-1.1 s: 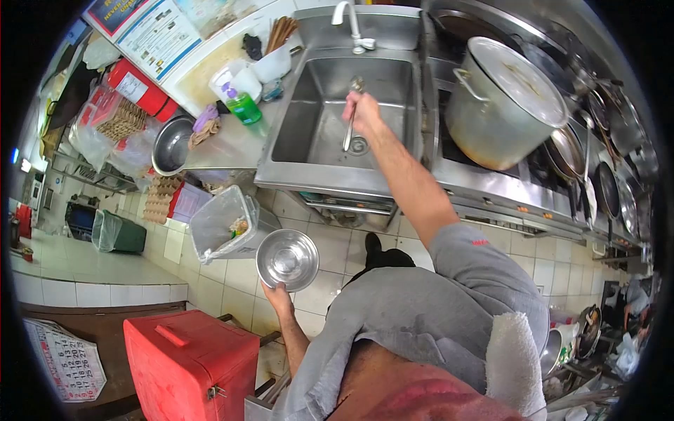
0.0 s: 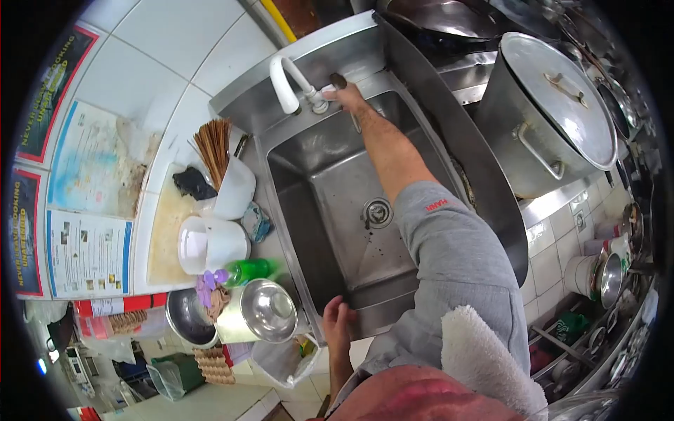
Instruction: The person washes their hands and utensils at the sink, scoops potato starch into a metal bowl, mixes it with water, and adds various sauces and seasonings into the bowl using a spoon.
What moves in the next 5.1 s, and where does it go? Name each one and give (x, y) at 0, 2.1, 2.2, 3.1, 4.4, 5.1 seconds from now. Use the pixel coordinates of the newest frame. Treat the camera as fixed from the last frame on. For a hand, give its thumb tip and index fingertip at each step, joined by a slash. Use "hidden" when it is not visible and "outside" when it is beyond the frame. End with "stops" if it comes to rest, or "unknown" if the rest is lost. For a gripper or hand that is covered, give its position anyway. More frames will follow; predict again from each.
metal spoon: (349, 105) (329, 165) (334, 168) (318, 164) (338, 180) (345, 179)
blue-green scouring pad: (256, 222) (256, 222) (256, 222) (256, 222) (338, 156) (354, 179)
left hand: (337, 304)/(336, 297) (332, 174)/(337, 185) (334, 175)/(338, 187) (321, 168)/(330, 178) (338, 186)/(346, 193) (333, 140)/(332, 139)
right hand: (323, 95)/(332, 89) (328, 148)/(328, 153) (328, 136)/(325, 138) (315, 148)/(314, 149) (329, 149)/(331, 144) (343, 175)/(341, 171)

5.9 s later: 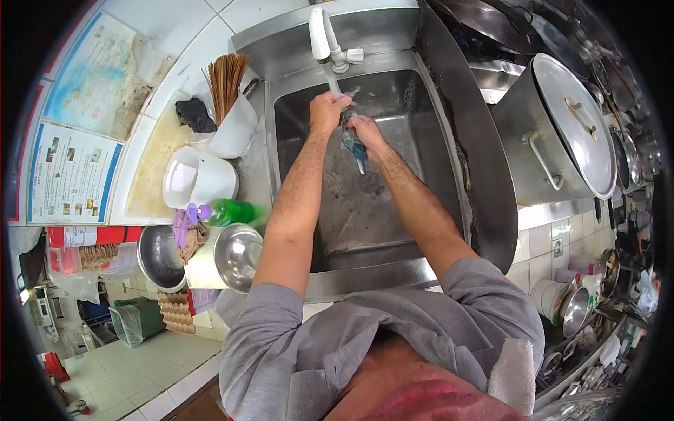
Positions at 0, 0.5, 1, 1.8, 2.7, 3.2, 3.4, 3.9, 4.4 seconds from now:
metal spoon: (351, 135) (344, 120) (351, 120) (350, 130) (354, 130) (362, 134) (359, 131) (361, 121) (361, 124)
blue-green scouring pad: (353, 136) (346, 128) (356, 145) (361, 164) (357, 141) (363, 142) (363, 144) (365, 155) (368, 154)
left hand: (350, 100)/(345, 98) (341, 91)/(335, 91) (347, 103)/(347, 102) (344, 109)/(349, 110) (346, 111)/(354, 113) (360, 120)/(364, 117) (355, 116)/(361, 116) (354, 101)/(360, 104) (354, 107)/(356, 112)
right hand: (349, 123)/(347, 126) (345, 126)/(352, 124) (355, 130)/(353, 130) (357, 140)/(352, 146) (359, 147)/(364, 142) (367, 148)/(370, 140) (368, 150)/(371, 139) (362, 138)/(365, 139) (366, 143)/(372, 143)

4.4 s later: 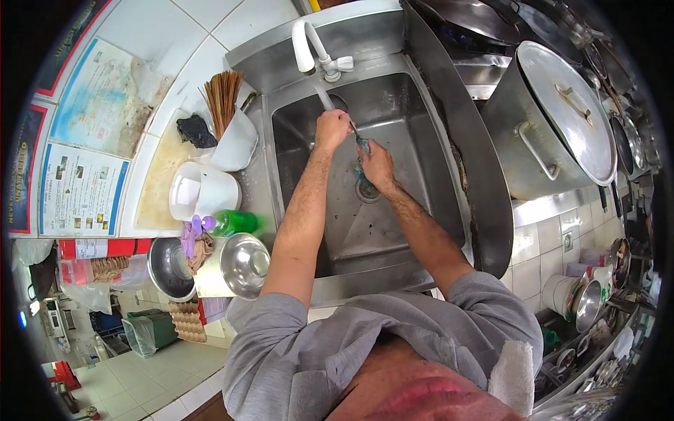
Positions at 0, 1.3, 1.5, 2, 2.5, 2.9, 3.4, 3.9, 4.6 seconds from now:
blue-green scouring pad: (362, 160) (360, 174) (356, 171) (356, 176) (355, 175) (359, 156) (349, 125) (359, 151) (357, 155)
left hand: (345, 114)/(348, 119) (339, 113)/(345, 116) (333, 104)/(340, 112) (333, 111)/(340, 115) (338, 118)/(341, 118) (336, 107)/(336, 109) (333, 111)/(332, 118) (340, 114)/(347, 117) (337, 118)/(341, 114)
right hand: (359, 149)/(365, 149) (356, 156)/(361, 156) (352, 155)/(356, 155) (351, 160)/(354, 160) (350, 157)/(353, 157) (352, 138)/(353, 136) (343, 112)/(348, 113) (353, 134)/(352, 129) (352, 139)/(356, 138)

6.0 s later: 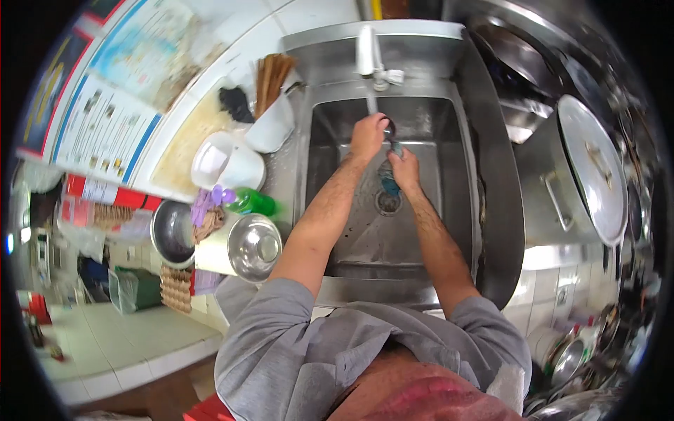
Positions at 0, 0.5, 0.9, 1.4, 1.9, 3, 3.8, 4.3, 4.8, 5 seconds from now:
metal spoon: (393, 143) (353, 140) (321, 167) (385, 151) (371, 148) (369, 134) (381, 151) (381, 147) (378, 143) (371, 138)
blue-green scouring pad: (391, 174) (362, 130) (227, 113) (248, 118) stops
left hand: (387, 121)/(384, 116) (345, 135)/(342, 138) (325, 160)/(322, 161) (370, 114)/(366, 117) (375, 153)/(379, 161) (372, 138)/(375, 140) (374, 137)/(371, 137) (377, 114)/(375, 117) (373, 109)/(369, 110) (365, 104)/(362, 106)
right hand: (389, 152)/(393, 152) (349, 124)/(360, 114) (226, 106)/(236, 88) (376, 116)/(371, 123) (372, 128)/(368, 126) (374, 130)/(367, 129) (381, 130)/(373, 133) (382, 138)/(375, 143) (380, 135)/(373, 141) (382, 159)/(376, 163)

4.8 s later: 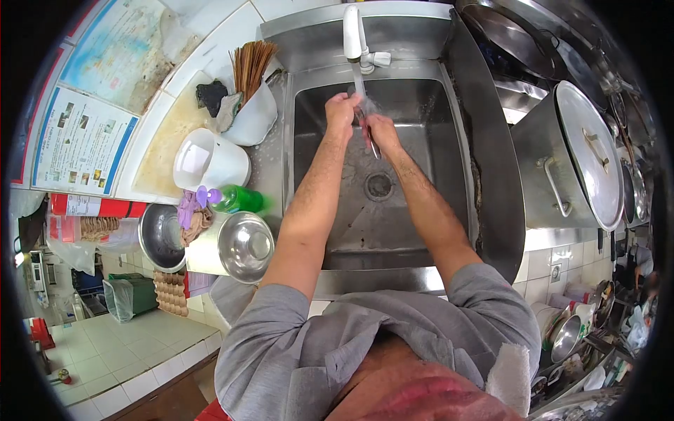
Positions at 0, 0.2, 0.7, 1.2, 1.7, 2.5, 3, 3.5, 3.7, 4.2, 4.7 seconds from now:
metal spoon: (368, 128) (360, 124) (344, 144) (326, 202) (316, 148) (364, 162) (363, 152) (352, 136) (361, 134) (355, 147) (365, 130)
blue-green scouring pad: (229, 112) (229, 112) (229, 112) (224, 114) (354, 150) (368, 139) (369, 131) (353, 143) (364, 132) (374, 114) (376, 107)
left hand: (360, 94)/(356, 94) (352, 89)/(349, 91) (330, 133)/(326, 134) (316, 197)/(314, 197) (317, 167)/(313, 170) (365, 173)/(364, 179) (363, 161)/(365, 161) (352, 154)/(354, 157) (356, 155)/(358, 157) (355, 159)/(358, 162) (366, 121)/(372, 124)
right hand: (369, 120)/(362, 127) (372, 145)/(366, 150) (355, 138)/(350, 142) (216, 107)/(236, 88) (363, 127)/(353, 125) (361, 138)/(371, 127) (358, 133)/(364, 123) (351, 136)/(358, 128) (354, 132)/(361, 124) (370, 92)/(374, 92) (365, 100)/(368, 94)

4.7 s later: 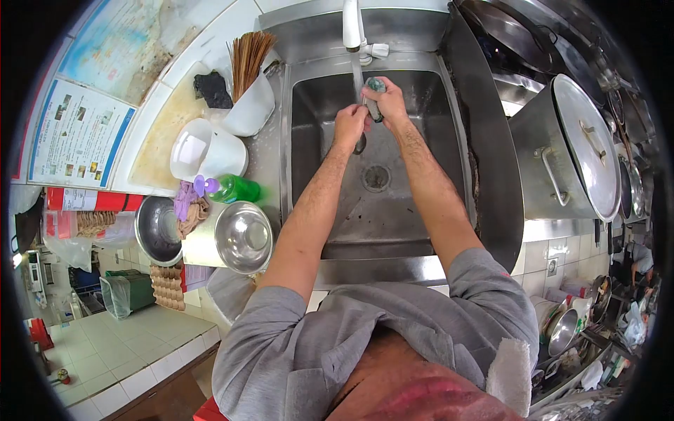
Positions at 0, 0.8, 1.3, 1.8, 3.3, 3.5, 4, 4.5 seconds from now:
metal spoon: (363, 119) (367, 114) (368, 111) (373, 103) (368, 92) (359, 70) (365, 109) (364, 101)
blue-green scouring pad: (374, 97) (378, 90) (380, 89) (385, 78) (380, 68) (384, 82) (379, 119) (388, 120)
left hand: (364, 111)/(370, 113) (366, 104)/(373, 109) (367, 126)/(372, 121) (373, 112)/(378, 110) (366, 99)/(373, 100) (359, 84)/(365, 87) (370, 101)/(369, 105) (354, 80)/(353, 77)
right hand: (363, 89)/(366, 83) (368, 82)/(371, 77) (370, 80)/(374, 76) (376, 68)/(381, 65) (371, 60)/(375, 55) (373, 72)/(378, 69) (371, 118)/(372, 111) (384, 124)/(386, 115)

